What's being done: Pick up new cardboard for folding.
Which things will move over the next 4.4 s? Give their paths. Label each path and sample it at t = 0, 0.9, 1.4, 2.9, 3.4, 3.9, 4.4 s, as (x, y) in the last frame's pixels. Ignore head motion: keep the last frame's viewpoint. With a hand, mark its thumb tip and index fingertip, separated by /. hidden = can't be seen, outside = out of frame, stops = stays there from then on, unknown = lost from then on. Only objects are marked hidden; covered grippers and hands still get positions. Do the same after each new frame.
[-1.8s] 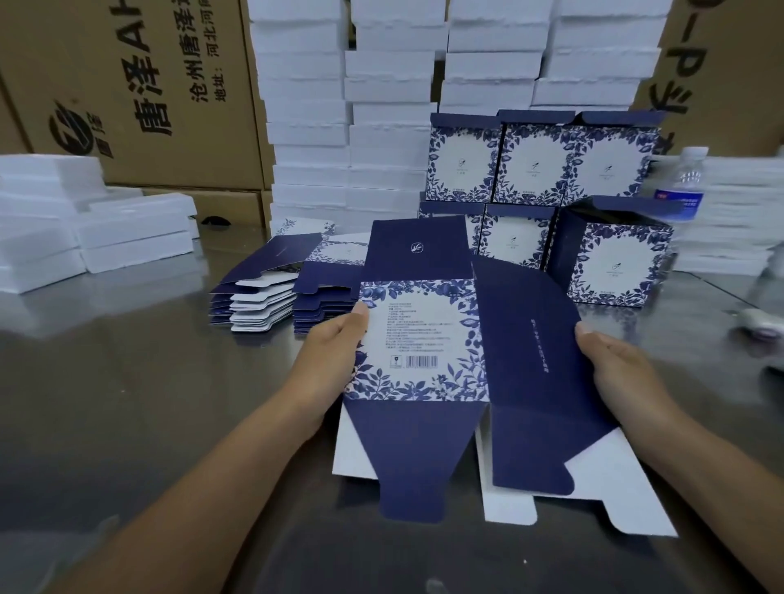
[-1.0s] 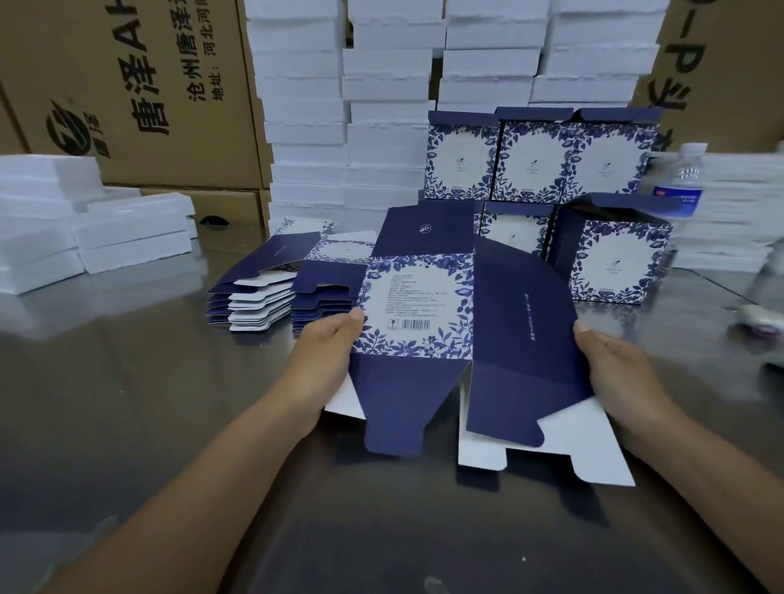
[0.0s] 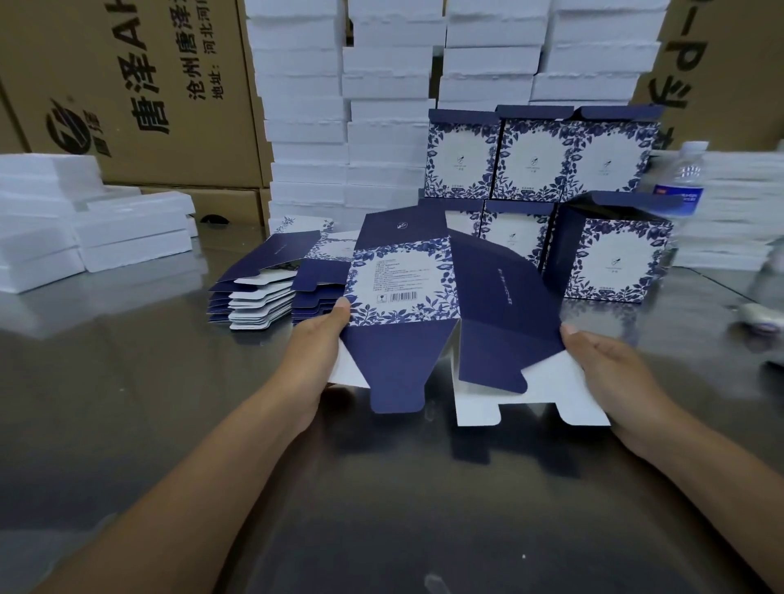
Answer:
navy floral cardboard box: (456, 312) (468, 322) (470, 316) (469, 256) (483, 265) (508, 262) (500, 269)
left hand: (349, 295)/(375, 320) (389, 302)/(410, 295) (423, 384)/(406, 299) (418, 331)/(403, 346) (445, 343)/(442, 358) (455, 347)/(449, 344) (479, 362)/(478, 368)
right hand: (559, 323)/(541, 355) (486, 397)/(513, 299) (534, 333)/(513, 344) (502, 328)/(524, 385) (491, 333)/(525, 386) (468, 344)/(489, 399) (473, 351)/(488, 404)

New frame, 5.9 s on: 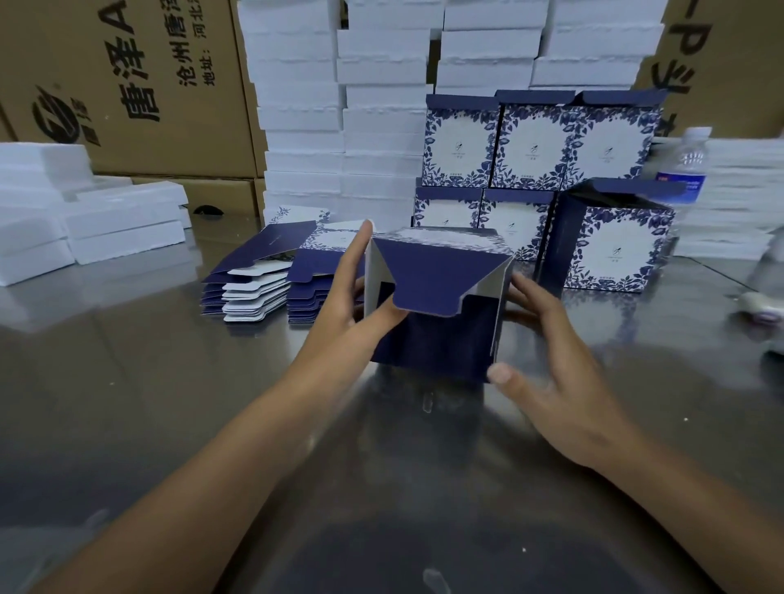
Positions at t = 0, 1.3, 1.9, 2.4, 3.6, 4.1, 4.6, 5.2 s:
navy floral cardboard box: (437, 300) (457, 309) (457, 310) (441, 308) (489, 318) (485, 326) (490, 331) (493, 333)
left hand: (426, 290)/(377, 211) (427, 281)/(431, 278) (432, 283)/(433, 276) (394, 262)/(405, 280) (444, 314)/(436, 255) (432, 305)/(391, 339) (432, 303)/(396, 336) (439, 325)/(396, 357)
right hand: (489, 356)/(508, 270) (504, 335)/(540, 381) (489, 352)/(532, 392) (471, 382)/(516, 398) (537, 286)/(519, 281) (553, 299)/(513, 288) (548, 299)/(508, 291) (549, 300)/(508, 293)

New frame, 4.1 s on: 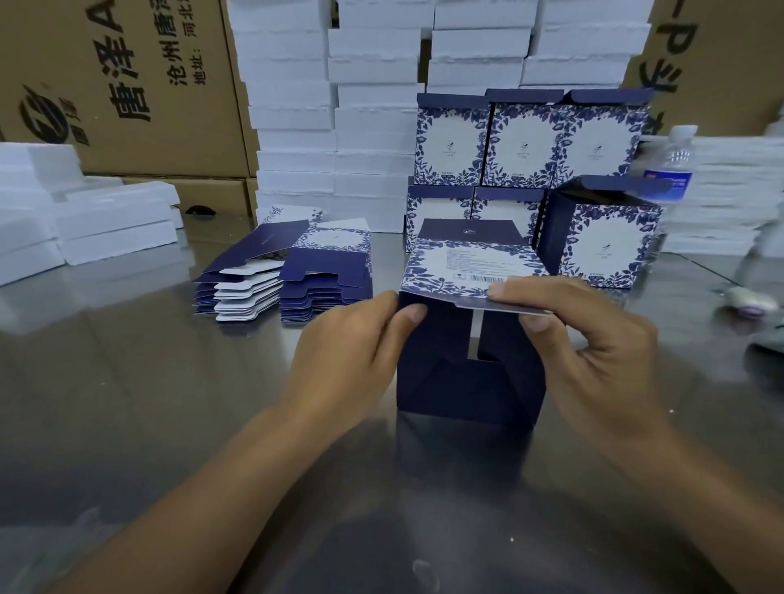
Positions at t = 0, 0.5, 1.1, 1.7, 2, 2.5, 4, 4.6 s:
navy floral cardboard box: (473, 321) (478, 326) (481, 328) (483, 325) (481, 326) (484, 328) (470, 332) (457, 323)
left hand: (421, 301)/(382, 336) (422, 299)/(387, 333) (428, 322)/(387, 354) (422, 366)/(389, 382) (422, 370)/(384, 390) (418, 383)/(387, 398) (460, 299)/(464, 296) (423, 288)/(433, 285)
right hand: (537, 293)/(499, 283) (532, 293)/(494, 286) (533, 294)/(494, 288) (532, 289)/(495, 286) (534, 293)/(495, 286) (560, 288)/(495, 302) (491, 307)/(498, 292) (515, 299)/(505, 291)

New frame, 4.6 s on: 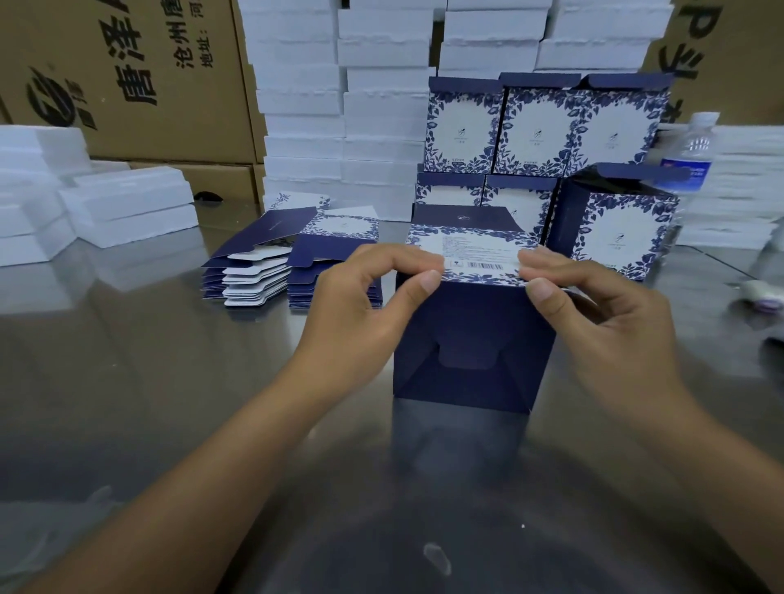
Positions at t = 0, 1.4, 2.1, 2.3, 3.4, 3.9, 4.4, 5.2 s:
navy floral cardboard box: (470, 309) (481, 307) (452, 307) (432, 292) (515, 221) (482, 241) (496, 236) (488, 231)
left hand: (436, 273)/(447, 269) (454, 316)/(439, 240) (380, 260)/(406, 247) (343, 256)/(370, 269) (351, 233)/(337, 220) (490, 342)/(449, 221) (487, 343)/(434, 167) (487, 352)/(420, 160)
right hand: (531, 285)/(521, 276) (496, 323)/(530, 250) (535, 295)/(559, 245) (509, 309)/(524, 262) (564, 254)/(584, 260) (468, 329)/(459, 319) (433, 254)/(432, 257) (424, 281)/(427, 285)

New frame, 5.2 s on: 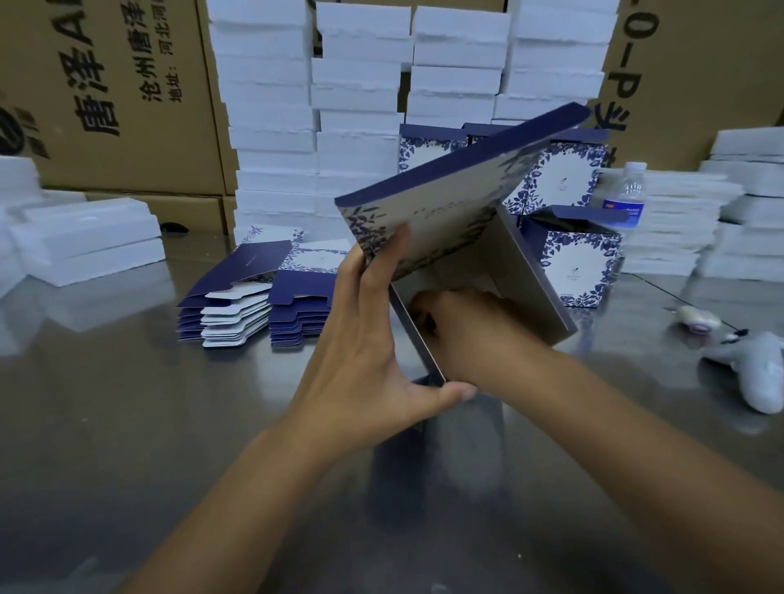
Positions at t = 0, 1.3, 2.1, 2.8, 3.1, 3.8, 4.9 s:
navy floral cardboard box: (472, 279) (446, 314) (460, 360) (457, 369) (455, 374) (438, 373) (462, 395)
left hand: (479, 392)/(415, 223) (390, 285)/(353, 248) (454, 322)/(461, 330) (406, 300)/(409, 316) (381, 292)/(380, 307) (347, 266)/(367, 281) (382, 294)/(399, 270)
right hand: (411, 321)/(414, 325) (484, 334)/(513, 281) (482, 326)/(471, 346) (511, 321)/(508, 355) (530, 318)/(519, 363) (589, 286)/(574, 296) (504, 315)/(500, 357)

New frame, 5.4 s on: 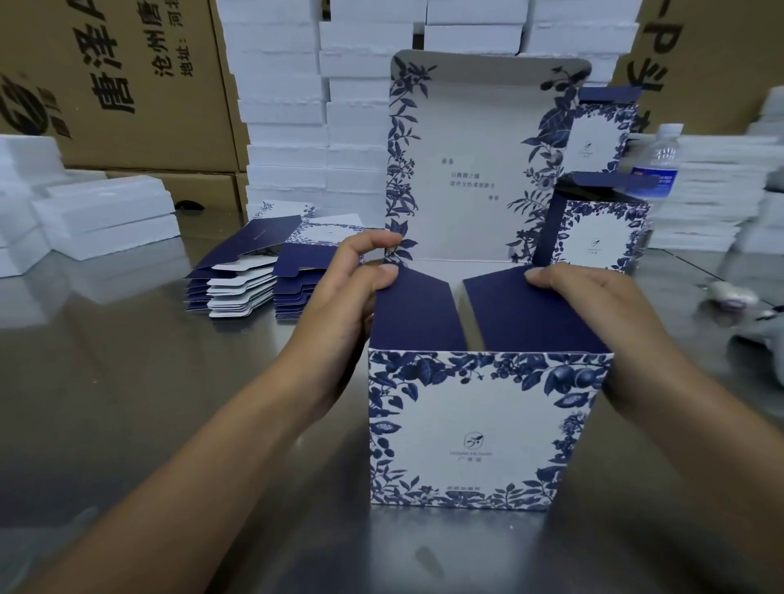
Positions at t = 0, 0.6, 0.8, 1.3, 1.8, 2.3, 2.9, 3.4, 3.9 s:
navy floral cardboard box: (478, 374) (500, 395) (500, 394) (474, 401) (486, 404) (478, 404) (465, 399) (468, 404) (471, 404)
left hand: (391, 261)/(412, 237) (412, 274)/(429, 249) (413, 271)/(429, 248) (355, 223)/(405, 269) (402, 269)/(403, 236) (440, 274)/(445, 290) (438, 269)/(440, 287) (400, 263)/(395, 289) (415, 259)/(407, 267)
right hand: (517, 275)/(516, 305) (539, 275)/(560, 294) (544, 269)/(558, 255) (569, 229)/(515, 272) (495, 222)/(480, 250) (435, 255)/(454, 287) (470, 257)/(497, 295) (489, 254)/(492, 294) (510, 255)/(525, 293)

